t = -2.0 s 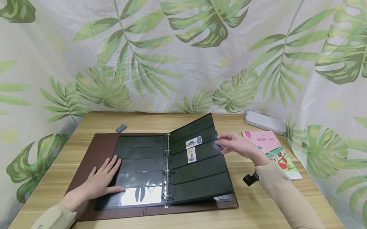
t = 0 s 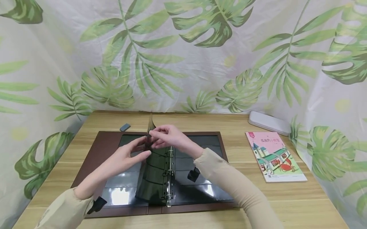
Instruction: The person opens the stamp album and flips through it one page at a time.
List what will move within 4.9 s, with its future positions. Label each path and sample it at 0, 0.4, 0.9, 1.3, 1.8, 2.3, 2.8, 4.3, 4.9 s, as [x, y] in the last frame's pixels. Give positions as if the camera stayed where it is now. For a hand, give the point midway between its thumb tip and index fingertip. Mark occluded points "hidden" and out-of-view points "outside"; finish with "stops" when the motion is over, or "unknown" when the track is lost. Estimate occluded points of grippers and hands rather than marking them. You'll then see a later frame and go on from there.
black album page with pale stamps: [153, 165] [139, 161] [139, 169] stops
black album page with blue and reddish stamps: [200, 172] [200, 172] [200, 172] [200, 172] [200, 172] [200, 172] [200, 168] [201, 165] [198, 158]
left hand: [141, 143] [115, 144] [106, 156] [109, 167] [106, 172] stops
right hand: [145, 134] [168, 136] [196, 139] [206, 140] [205, 144] unknown

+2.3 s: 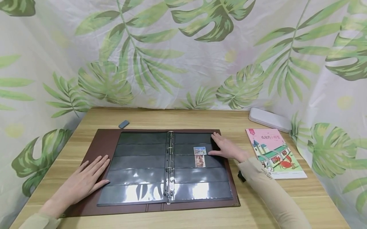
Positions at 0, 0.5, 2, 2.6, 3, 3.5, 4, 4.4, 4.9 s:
black album page with blue and reddish stamps: [201, 166] [200, 167] [200, 163] [198, 158] [192, 150] [185, 147] [163, 152] [155, 154] [158, 154]
left hand: [105, 170] [105, 171] [105, 170] [105, 171] [105, 170] [105, 170] [119, 152] [144, 139] [146, 135]

